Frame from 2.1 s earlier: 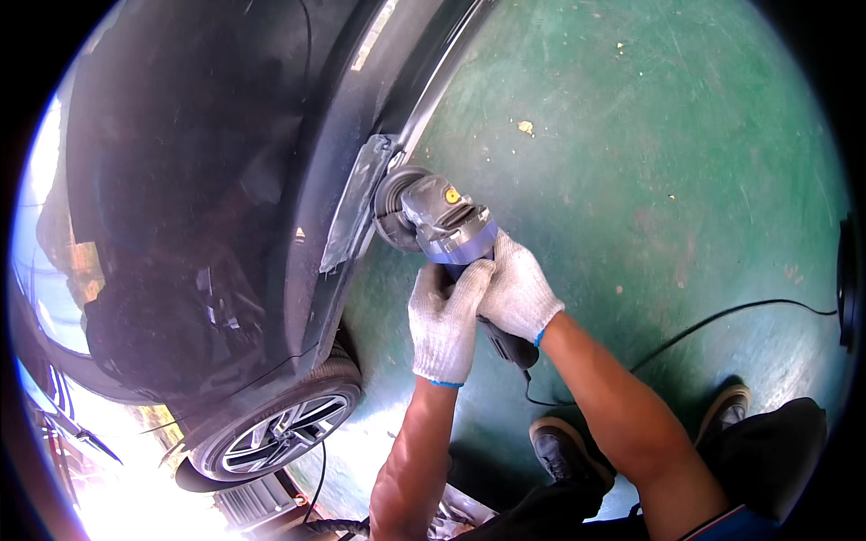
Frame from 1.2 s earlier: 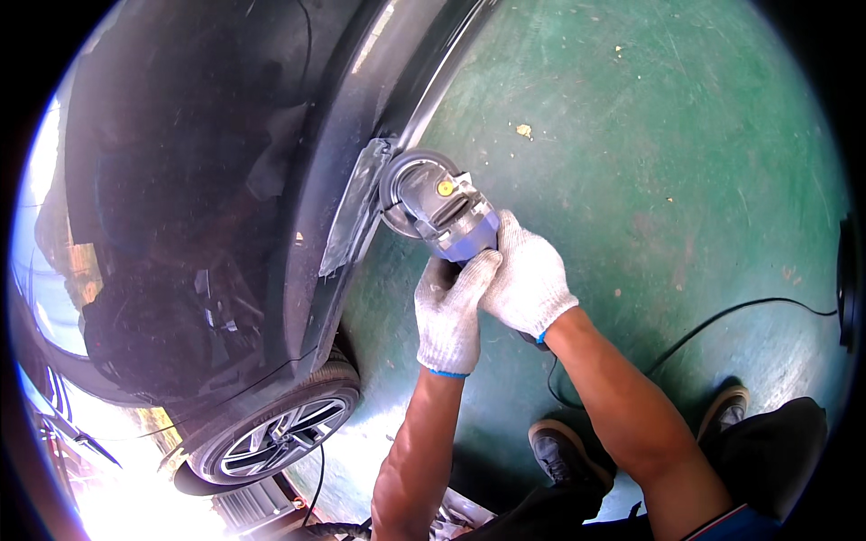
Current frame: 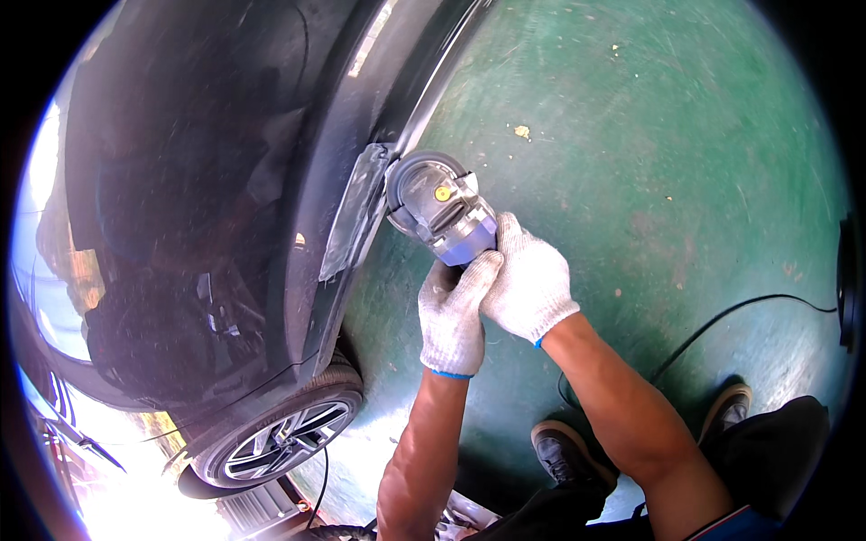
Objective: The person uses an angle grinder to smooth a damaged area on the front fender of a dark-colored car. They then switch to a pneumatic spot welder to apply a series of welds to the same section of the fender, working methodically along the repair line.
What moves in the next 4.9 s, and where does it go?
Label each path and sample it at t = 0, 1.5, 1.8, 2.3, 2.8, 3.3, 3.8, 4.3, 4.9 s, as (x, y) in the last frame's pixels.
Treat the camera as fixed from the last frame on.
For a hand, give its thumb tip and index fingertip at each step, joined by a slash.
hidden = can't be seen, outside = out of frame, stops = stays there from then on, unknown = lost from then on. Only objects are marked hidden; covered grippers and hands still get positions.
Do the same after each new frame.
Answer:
blue angle grinder: (463, 234) (461, 234) (458, 234) (459, 234) (476, 233) (467, 240) (453, 260) (466, 247) (460, 254)
left hand: (486, 260)/(481, 239) (486, 260)/(477, 239) (481, 258)/(477, 235) (482, 259)/(476, 235) (497, 258)/(491, 244) (479, 261)/(471, 250) (469, 279)/(464, 272) (479, 270)/(469, 259) (473, 280)/(459, 266)
right hand: (478, 272)/(500, 237) (476, 268)/(500, 235) (477, 270)/(498, 234) (476, 269)/(497, 236) (483, 271)/(507, 243) (454, 275)/(466, 241) (445, 296)/(456, 264) (454, 282)/(465, 254) (449, 287)/(453, 258)

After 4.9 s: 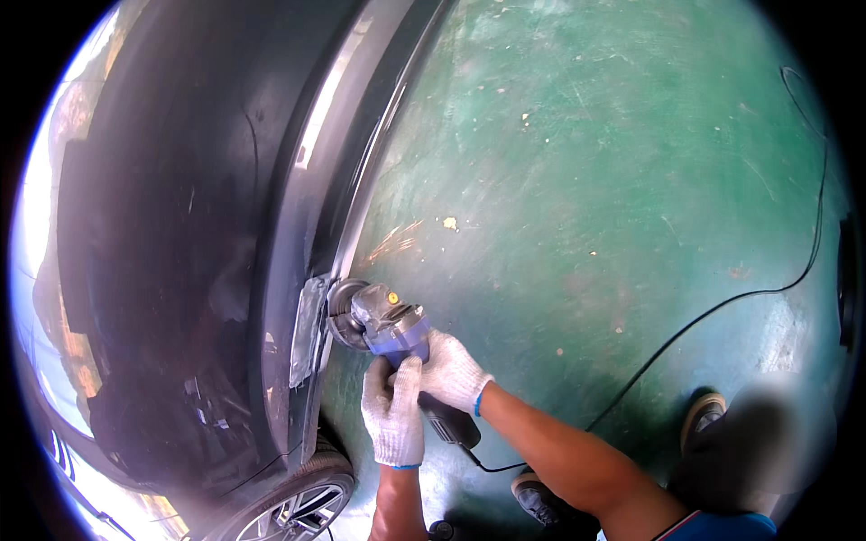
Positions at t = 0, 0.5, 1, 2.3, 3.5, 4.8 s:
blue angle grinder: (401, 344) (445, 347) (478, 316) (530, 319) (547, 320) (535, 333)
left hand: (410, 365)/(402, 353) (456, 369)/(440, 358) (490, 359)/(477, 346) (543, 417)/(502, 339) (363, 321)/(348, 284) (366, 343)/(341, 302)
right hand: (395, 373)/(398, 347) (428, 373)/(430, 353) (452, 343)/(450, 331) (514, 338)/(513, 328) (526, 334)/(533, 321) (518, 345)/(526, 335)

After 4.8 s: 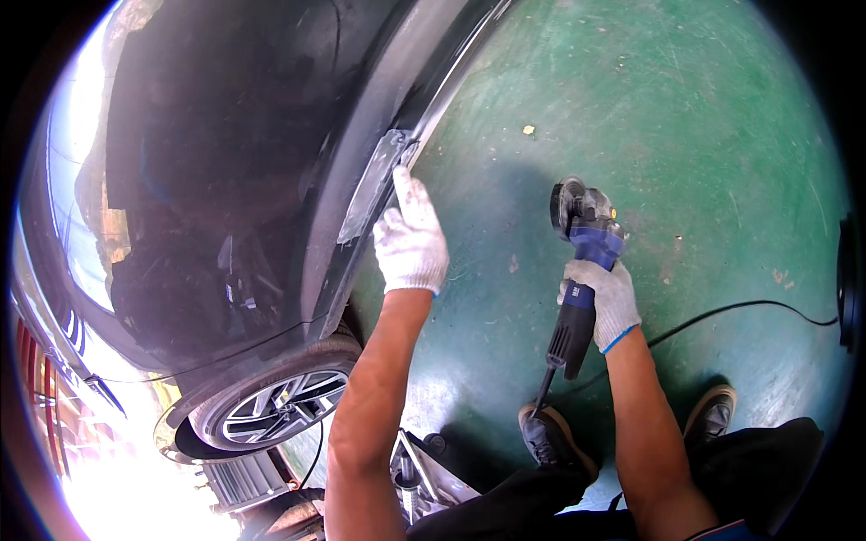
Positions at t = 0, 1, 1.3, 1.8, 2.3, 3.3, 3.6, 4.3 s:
blue angle grinder: (591, 260) (509, 253) (461, 249) (446, 253) (469, 266) (638, 143) (703, 131) (704, 134)
left hand: (423, 227)/(408, 182) (496, 288)/(486, 267) (469, 267)/(470, 260) (452, 271)/(457, 262) (475, 290)/(468, 275) (564, 350)/(563, 302) (517, 362)/(510, 330) (535, 516)/(514, 466)
right hand: (574, 265)/(581, 259) (489, 277)/(501, 255) (452, 270)/(458, 249) (438, 284)/(446, 256) (463, 291)/(472, 272) (645, 178)/(654, 149) (711, 163)/(707, 130) (658, 441)/(681, 416)

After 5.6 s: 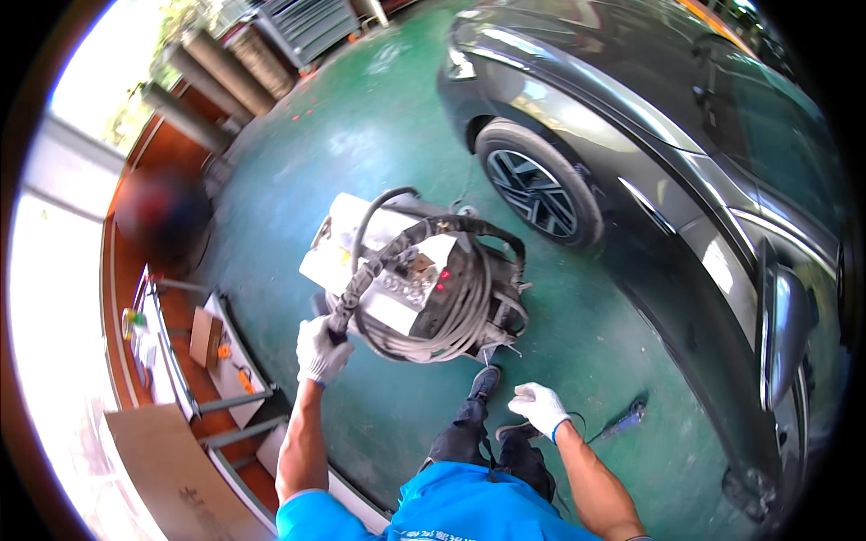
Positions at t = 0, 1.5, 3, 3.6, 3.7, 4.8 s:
spot welder gun with red trigger: (322, 308) (627, 497) (617, 497) (636, 415) (637, 409) (628, 374)
ground clamp with thick cable: hidden (350, 198) (660, 326) (619, 309) (619, 308) (632, 318)
left hand: (347, 345)/(338, 334) (352, 196)/(338, 194) (660, 335)/(658, 324) (615, 318)/(617, 316) (615, 317)/(617, 316) (637, 322)/(629, 314)
right hand: (512, 406)/(516, 390) (610, 506)/(602, 496) (621, 502)/(619, 483) (631, 423)/(632, 403) (630, 416)/(629, 397) (621, 371)/(624, 365)

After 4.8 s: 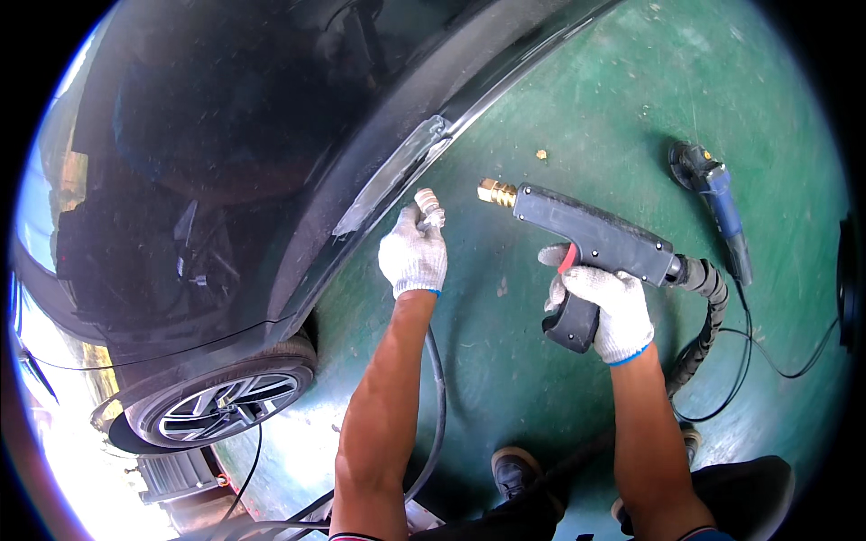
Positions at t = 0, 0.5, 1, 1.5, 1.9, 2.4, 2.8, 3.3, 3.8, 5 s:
spot welder gun with red trigger: (593, 237) (590, 236) (587, 232) (564, 220) (539, 195) (542, 193) (547, 197) (549, 201) (537, 194) (596, 193)
left hand: (433, 198)/(423, 216) (423, 215)/(417, 200) (425, 210)/(414, 198) (419, 188)/(416, 203) (419, 189)/(416, 206) (418, 188)/(415, 206) (420, 190)/(413, 200) (415, 187)/(412, 202) (416, 187)/(413, 212) (443, 482)/(434, 474)
right hand: (575, 275)/(561, 249) (573, 276)/(561, 249) (571, 272)/(558, 251) (543, 257)/(535, 237) (515, 232)/(512, 223) (515, 230)/(512, 222) (522, 233)/(516, 218) (527, 240)/(526, 228) (510, 233)/(506, 218) (600, 221)/(585, 204)

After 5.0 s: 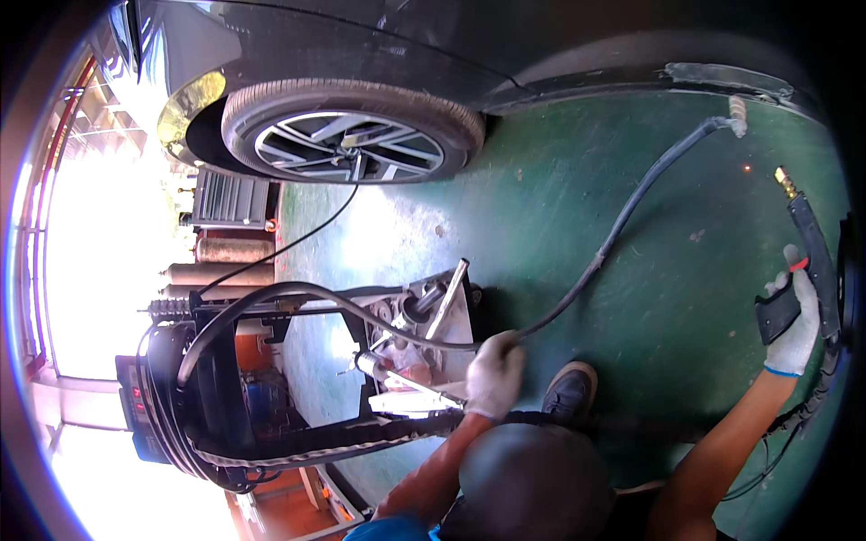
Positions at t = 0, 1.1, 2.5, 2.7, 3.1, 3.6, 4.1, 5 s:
spot welder gun with red trigger: (809, 250) (799, 243) (790, 255) (797, 277) (792, 382) (807, 396) (751, 525) (720, 485)
chrome slide hammer: (183, 310) (183, 310) (183, 310) (391, 326) (542, 198) (646, 249) (810, 332) (774, 292)
left hand: (527, 354)/(521, 340) (406, 408)/(405, 411) (378, 484)/(379, 492) (194, 341)/(274, 426) (489, 32)/(634, 244) (535, 128)/(595, 207) (827, 283)/(824, 309) (806, 262)/(801, 276)
right hand: (800, 270)/(796, 247) (794, 258)/(785, 237) (774, 276)/(767, 246) (786, 306)/(778, 266) (770, 430)/(776, 356) (778, 455)/(783, 380) outside/(734, 522) (695, 502)/(703, 472)

